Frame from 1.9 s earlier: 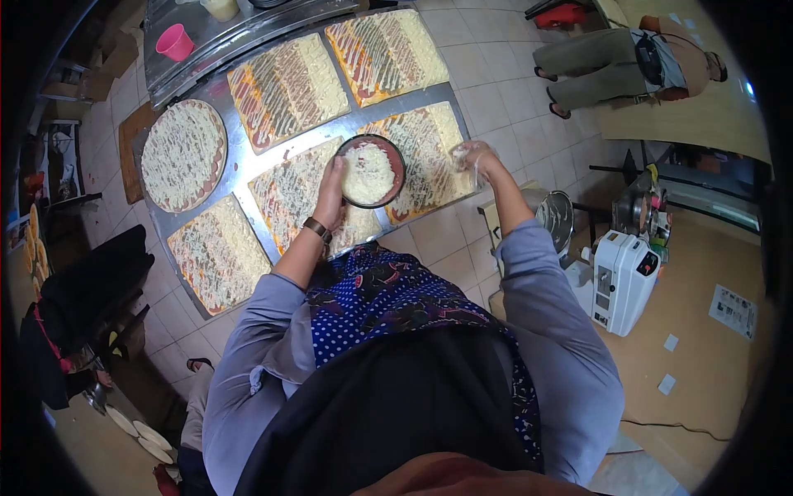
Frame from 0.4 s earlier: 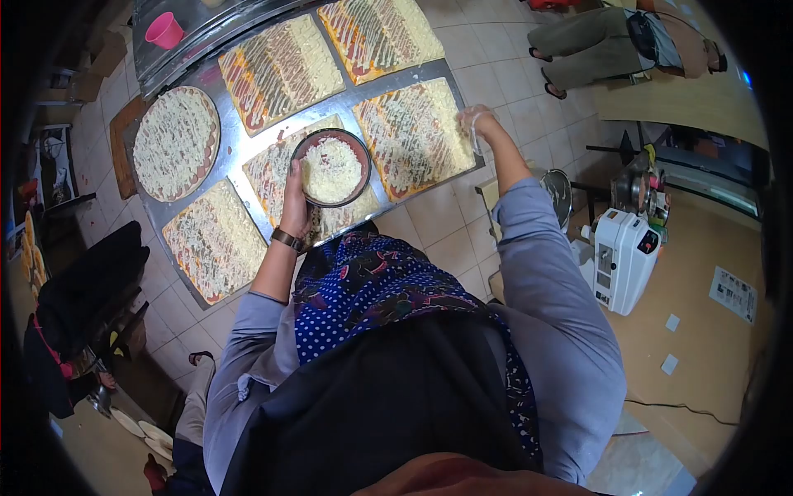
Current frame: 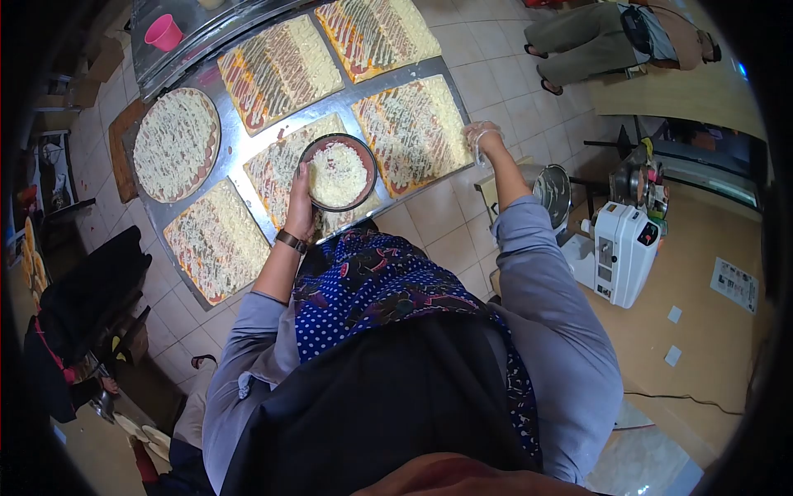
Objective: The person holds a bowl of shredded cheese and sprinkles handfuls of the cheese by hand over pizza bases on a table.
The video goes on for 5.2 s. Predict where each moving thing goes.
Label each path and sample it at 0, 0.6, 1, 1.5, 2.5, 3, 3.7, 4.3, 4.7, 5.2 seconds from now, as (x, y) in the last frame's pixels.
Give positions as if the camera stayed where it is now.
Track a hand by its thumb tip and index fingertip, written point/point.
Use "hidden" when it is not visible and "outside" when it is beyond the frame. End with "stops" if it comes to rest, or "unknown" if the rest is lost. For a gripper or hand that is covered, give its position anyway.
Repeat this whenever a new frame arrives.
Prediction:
red and black bowl of shredded cheese: (338, 172) (346, 182) (377, 181) (379, 171) (325, 178) (321, 178) (320, 178) (365, 158) (386, 155) (342, 166)
left hand: (302, 164)/(317, 160) (315, 169)/(326, 166) (351, 163)/(361, 164) (351, 153)/(355, 151) (291, 170)/(312, 164) (287, 172)/(308, 166) (282, 177)/(300, 168) (334, 150)/(337, 147) (356, 145)/(355, 141) (306, 169)/(312, 160)
right hand: (465, 136)/(463, 135) (445, 147)/(443, 145) (364, 192)/(366, 178) (388, 168)/(383, 161) (462, 156)/(459, 155) (470, 138)/(469, 137) (442, 74)/(440, 75) (359, 168)/(355, 158) (381, 173)/(375, 161) (434, 90)/(422, 89)

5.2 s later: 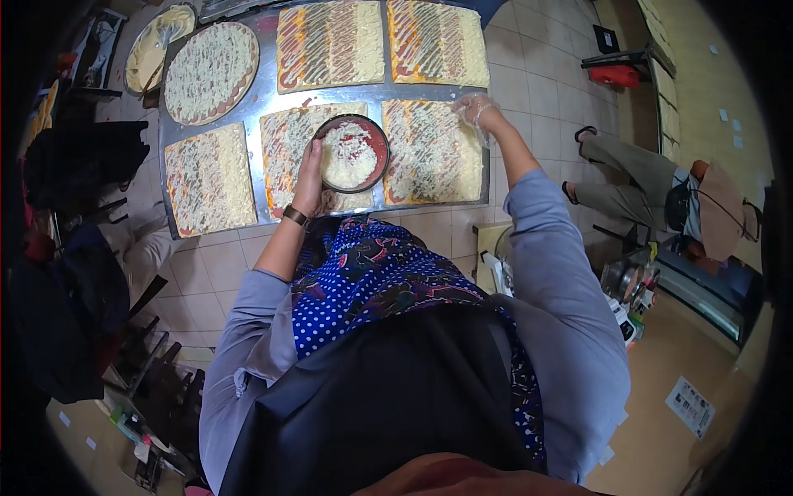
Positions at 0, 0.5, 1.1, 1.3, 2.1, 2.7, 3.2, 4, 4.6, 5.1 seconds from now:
red and black bowl of shredded cheese: (349, 154) (310, 181) (311, 190) (306, 199) (328, 212) (328, 185) (316, 185) (348, 181) (365, 173) (296, 108)
left hand: (313, 142)/(324, 137) (270, 180)/(288, 167) (272, 187)/(290, 174) (268, 193)/(288, 182) (298, 199)/(315, 189) (293, 175)/(311, 166) (279, 186)/(299, 174) (313, 174)/(332, 165) (329, 160)/(340, 154) (258, 101)/(273, 100)
right hand: (466, 117)/(456, 112) (402, 101)/(392, 101) (406, 171)/(393, 171) (398, 194)/(395, 192) (317, 228)/(323, 210) (425, 158)/(422, 153) (436, 105)/(443, 107) (464, 177)/(458, 172) (350, 192)/(338, 172) (290, 139)/(290, 123)

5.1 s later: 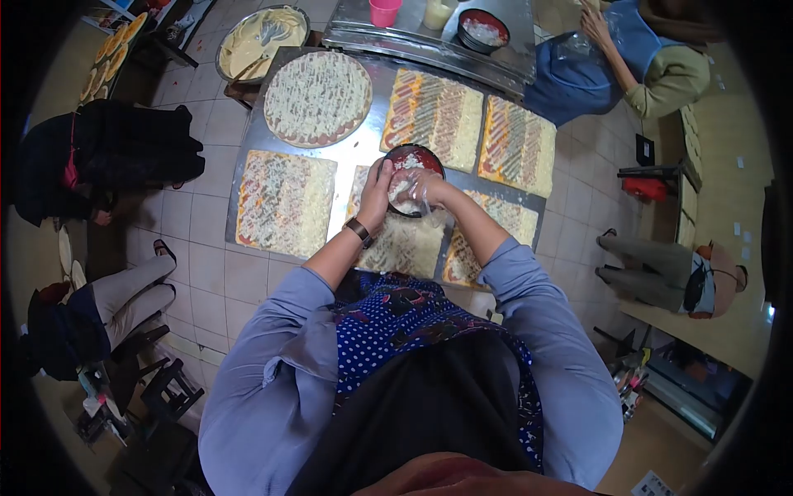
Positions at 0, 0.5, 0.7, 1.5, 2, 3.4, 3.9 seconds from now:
red and black bowl of shredded cheese: (411, 180) (367, 140) (350, 142) (331, 166) (344, 174) (397, 130) (366, 140)
left hand: (385, 161)/(388, 161) (340, 125)/(344, 125) (318, 129)/(327, 131) (295, 159)/(312, 154) (310, 165)/(324, 162) (373, 114)/(377, 116) (335, 127)/(344, 127)
right hand: (395, 203)/(395, 187) (439, 107)/(431, 101) (438, 86)/(431, 83) (407, 113)/(394, 113) (435, 121)/(425, 118) (450, 116)/(444, 109) (461, 90)/(454, 89)

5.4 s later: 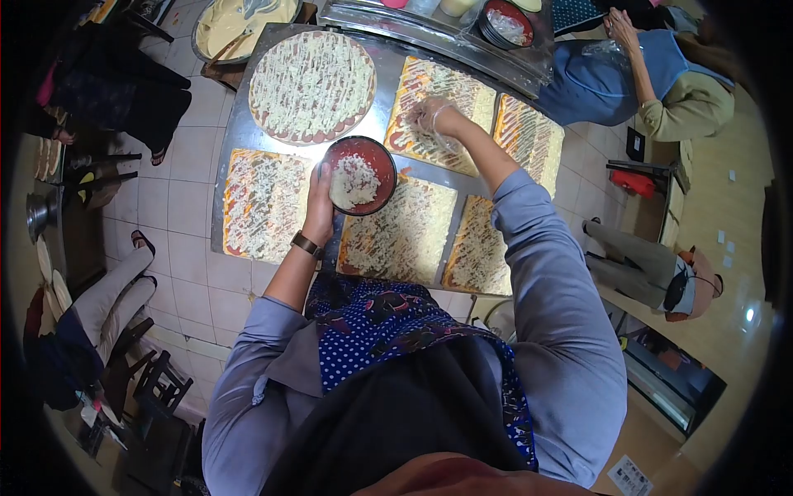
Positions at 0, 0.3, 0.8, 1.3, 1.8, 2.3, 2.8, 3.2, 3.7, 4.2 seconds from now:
red and black bowl of shredded cheese: (358, 176) (365, 177) (409, 168) (415, 148) (379, 150) (381, 151) (387, 163) (396, 169) (410, 180) (415, 165)
left hand: (324, 165)/(333, 157) (336, 164)/(344, 160) (382, 153)/(382, 147) (389, 129)/(390, 126) (343, 137)/(354, 131) (345, 137)/(357, 133) (352, 147)/(361, 142) (365, 151)/(373, 148) (389, 162)/(386, 153) (389, 147)/(389, 143)
right hand: (418, 122)/(411, 117) (410, 138)/(403, 135) (381, 179)/(377, 167) (471, 137)/(467, 131) (492, 95)/(487, 92) (499, 127)/(500, 121) (486, 135)/(483, 129) (471, 133)/(471, 127) (401, 192)/(401, 177) (412, 161)/(407, 152)

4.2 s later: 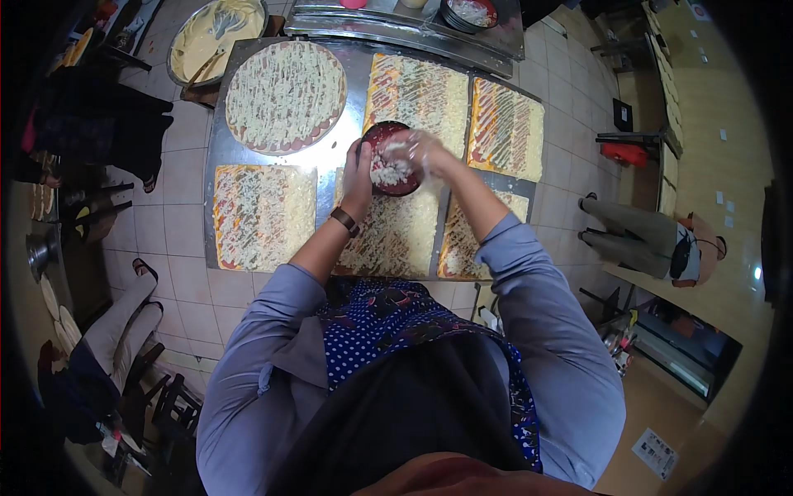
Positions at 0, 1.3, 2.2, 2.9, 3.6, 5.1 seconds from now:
red and black bowl of shredded cheese: (392, 159) (329, 166) (291, 169) (310, 178) (363, 152) (303, 175)
left hand: (362, 144)/(364, 140) (289, 162)/(307, 153) (247, 171)/(269, 160) (271, 173)/(287, 165) (333, 143)/(329, 136) (263, 176)/(279, 168)
right hand: (387, 155)/(382, 147) (440, 103)/(429, 100) (411, 53)/(407, 54) (386, 85)/(379, 83) (343, 155)/(337, 153) (465, 77)/(470, 75)

